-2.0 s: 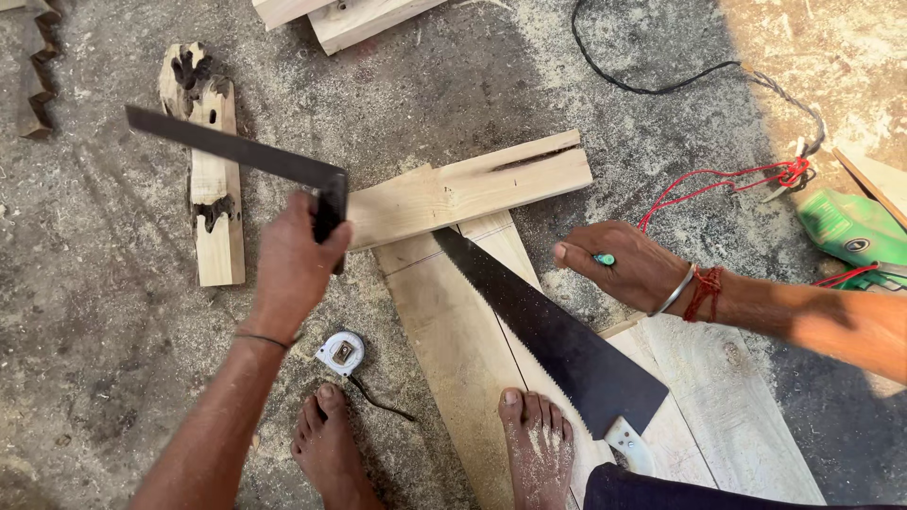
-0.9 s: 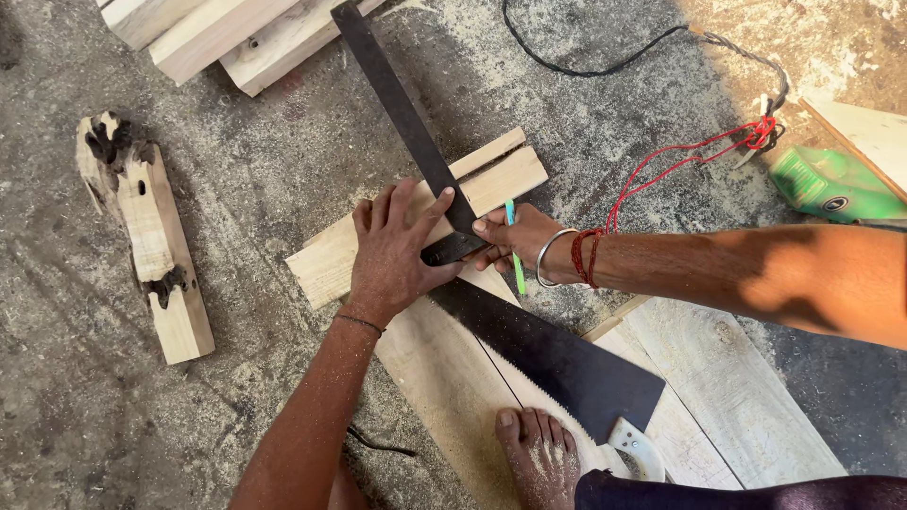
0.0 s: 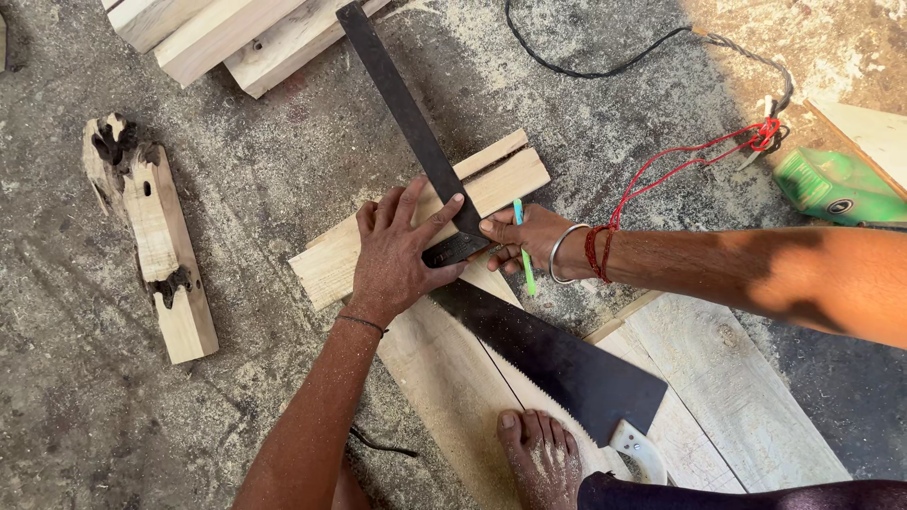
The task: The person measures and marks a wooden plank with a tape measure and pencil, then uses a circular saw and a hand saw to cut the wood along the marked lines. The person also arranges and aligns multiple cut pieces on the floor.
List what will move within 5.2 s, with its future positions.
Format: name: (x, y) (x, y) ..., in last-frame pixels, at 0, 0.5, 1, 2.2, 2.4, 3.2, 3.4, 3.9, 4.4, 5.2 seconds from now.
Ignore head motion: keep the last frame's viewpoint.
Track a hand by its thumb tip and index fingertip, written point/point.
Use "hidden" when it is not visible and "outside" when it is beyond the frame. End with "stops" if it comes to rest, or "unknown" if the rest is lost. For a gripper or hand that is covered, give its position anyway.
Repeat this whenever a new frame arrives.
black metal try square: (424, 144) (406, 136) (368, 116) (337, 92) (351, 77) (323, 47) (330, 51) (343, 50) (332, 46) (303, 10)
green and blue pen: (524, 249) (524, 242) (442, 139) (502, 246) (533, 307) (743, 448) (673, 335) (688, 352) (690, 334) (690, 334)
hand saw with white handle: (575, 371) (575, 371) (575, 371) (575, 371) (575, 371) (689, 451) (661, 415) stops
green circular saw: (849, 178) (849, 178) (849, 178) (849, 178) (849, 178) (849, 178) (849, 178) (849, 178) (849, 178) outside
left hand: (464, 273)/(459, 201) (448, 271)/(443, 197) (415, 261)/(408, 182) (391, 250)/(382, 162) (405, 236)/(397, 150) (381, 205)/(371, 115) (387, 205)/(375, 116) (393, 200)/(387, 117) (384, 197)/(377, 113) (365, 183)/(355, 86)
right hand: (481, 226)/(477, 244) (471, 215)/(474, 240) (413, 143)/(413, 132) (485, 268)/(518, 283) (532, 322)/(543, 314) (789, 497)/(797, 489) (662, 371)/(692, 369) (673, 340)/(715, 354) outside/(862, 206) outside

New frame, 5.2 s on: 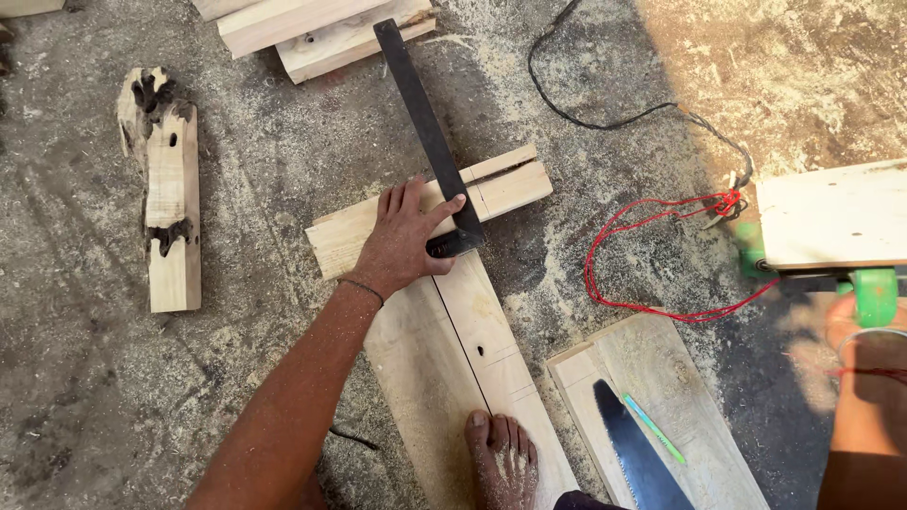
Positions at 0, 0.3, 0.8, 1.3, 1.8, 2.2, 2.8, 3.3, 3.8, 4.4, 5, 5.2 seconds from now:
black metal try square: (435, 147) (441, 144) (441, 137) (459, 147) (466, 153) (467, 150) (468, 150) (473, 151) (472, 150) (471, 149) (480, 153) (482, 156)
green circular saw: (836, 241) (818, 171) (620, 203) (555, 214) (558, 213) (561, 209) (582, 208) (579, 204) (583, 182) (562, 144) (627, 111) (755, 150)
left hand: (449, 266)/(457, 200) (457, 263)/(462, 202) (461, 261)/(467, 195) (475, 260)/(479, 198) (480, 260)/(487, 200) (481, 262)/(488, 200) (483, 263)/(490, 199) (487, 266)/(496, 203) (483, 267)/(495, 202) (486, 268)/(494, 203) (487, 274)/(499, 209) (489, 272)/(501, 213)
right hand: (875, 272)/(834, 270) (895, 168)/(854, 170) (722, 190)/(694, 204) (621, 229)/(606, 232) (617, 228)/(612, 238) (615, 220)/(610, 235) (654, 222)/(647, 228) (625, 231)/(622, 244) (613, 214)/(614, 227) (598, 167)/(599, 182) (738, 97)/(716, 113) (873, 174)/(843, 187)

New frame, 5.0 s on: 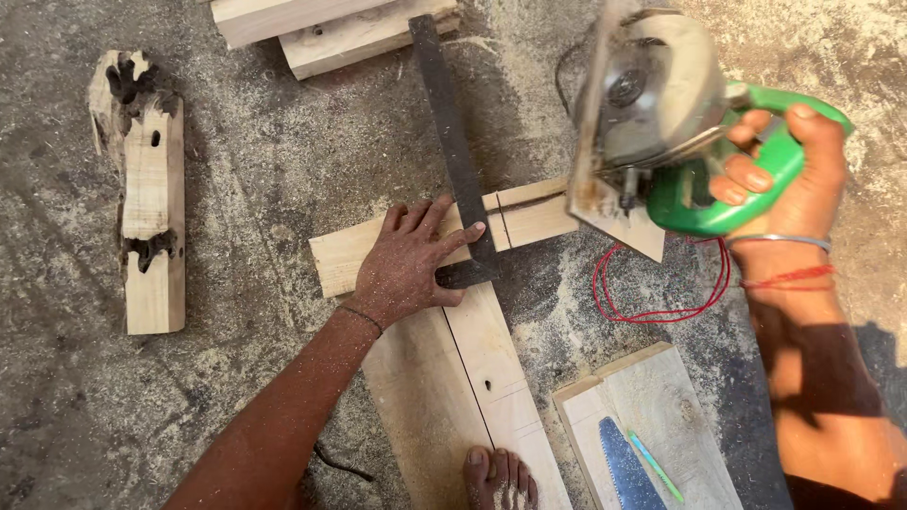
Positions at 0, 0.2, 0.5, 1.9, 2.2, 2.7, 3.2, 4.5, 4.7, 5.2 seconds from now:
black metal try square: (456, 159) (452, 161) (443, 162) (421, 165) (414, 169) (420, 174) (421, 172) (213, 237) stops
hand saw with white handle: (632, 477) (632, 477) (632, 477) (632, 477) (632, 477) (632, 477) (632, 477) (550, 359) (544, 349) (514, 321)
green circular saw: (673, 135) (824, 191) (884, 257) (820, 370) stops
pale wooden block with a dark streak: (414, 245) (414, 245) (414, 245) (414, 245) (414, 245) (414, 245) (414, 245) (414, 245) (386, 265) (386, 266)
left hand: (460, 308)/(478, 230) (462, 307)/(479, 234) (457, 298)/(472, 232) (435, 306)/(453, 238) (430, 308)/(447, 240) (433, 309)/(446, 243) (434, 304)/(447, 266) (401, 286)/(376, 230) (465, 274)/(428, 202) (467, 269)/(427, 209)
right hand: (801, 111)/(766, 130) outside/(903, 229) outside outside (441, 475)/(462, 456) (451, 470)/(472, 460) (455, 486)/(467, 458) (552, 448)/(551, 438) (556, 439)/(551, 438) (526, 391)/(527, 402)

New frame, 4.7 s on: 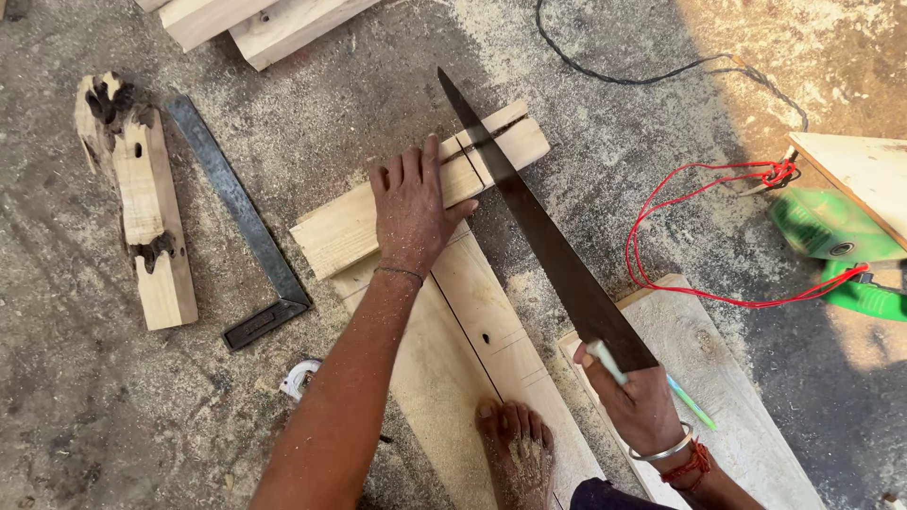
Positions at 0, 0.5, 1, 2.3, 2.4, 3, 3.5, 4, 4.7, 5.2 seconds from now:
hand saw with white handle: (567, 272) (535, 251) (560, 287) (514, 210) (540, 257) (535, 277) (524, 266) (524, 269) (585, 287) (585, 273)
pale wooden block with a dark streak: (394, 207) (393, 210) (396, 205) (386, 202) (384, 199) (374, 202) (365, 205) (364, 207) (364, 203) (303, 106)
left hand: (477, 210)/(428, 139) (478, 204)/(429, 147) (480, 202)/(438, 140) (471, 204)/(425, 134) (469, 198)/(422, 133) (465, 198)/(410, 133) (455, 203)/(407, 133) (454, 206)/(409, 136) (421, 215)/(374, 137) (347, 150)/(285, 60)
right hand: (587, 359)/(582, 360) (554, 319)/(558, 332) (589, 377)/(590, 373) (544, 302)/(551, 318) (565, 343)/(567, 354) (570, 369)/(576, 360) (560, 363)/(558, 357) (557, 363)/(561, 369) (592, 361)/(597, 338) (591, 354)/(589, 353)

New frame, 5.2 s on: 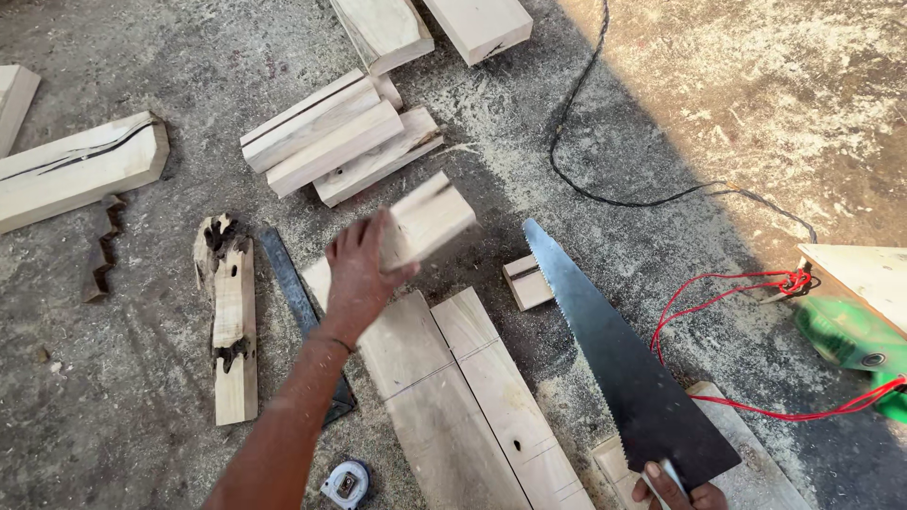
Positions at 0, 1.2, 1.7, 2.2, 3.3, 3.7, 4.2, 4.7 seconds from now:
hand saw with white handle: (635, 380) (637, 392) (625, 388) outside hidden hidden hidden hidden
pale wooden block with a dark streak: (390, 244) (359, 143) stops
small wooden offcut: (530, 282) (530, 282) (530, 282) (530, 282) (530, 282) (550, 284) (549, 326) hidden
left hand: (420, 274)/(378, 211) (477, 345)/(468, 310) (471, 323)/(454, 299) (469, 322)/(455, 297) (481, 314)/(467, 286) (493, 298)/(475, 273) (490, 306)/(473, 283) (489, 290)/(472, 275)
right hand: (652, 468)/(649, 466) (662, 480)/(652, 509) (680, 489)/outside outside (622, 288)/(631, 263) (565, 318)/(551, 260) (561, 312)/(555, 324) outside

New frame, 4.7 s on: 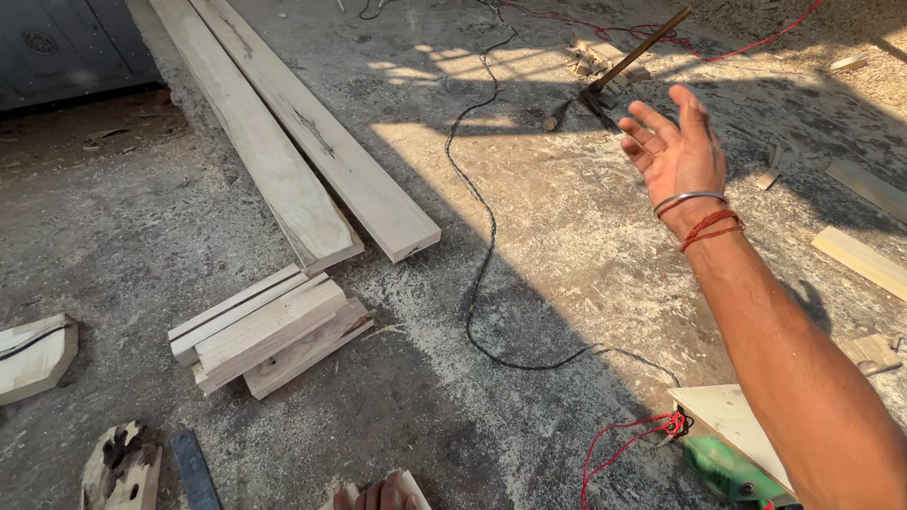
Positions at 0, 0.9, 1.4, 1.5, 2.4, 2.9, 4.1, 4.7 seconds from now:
left hand: (410, 473)/(392, 456) (396, 496)/(380, 476) (404, 495)/(399, 474) (402, 495)/(398, 472) (411, 494)/(402, 469) (380, 507)/(407, 470) outside/(186, 471) outside/(145, 487)
right hand: (675, 104)/(659, 95) outside outside outside outside outside outside outside

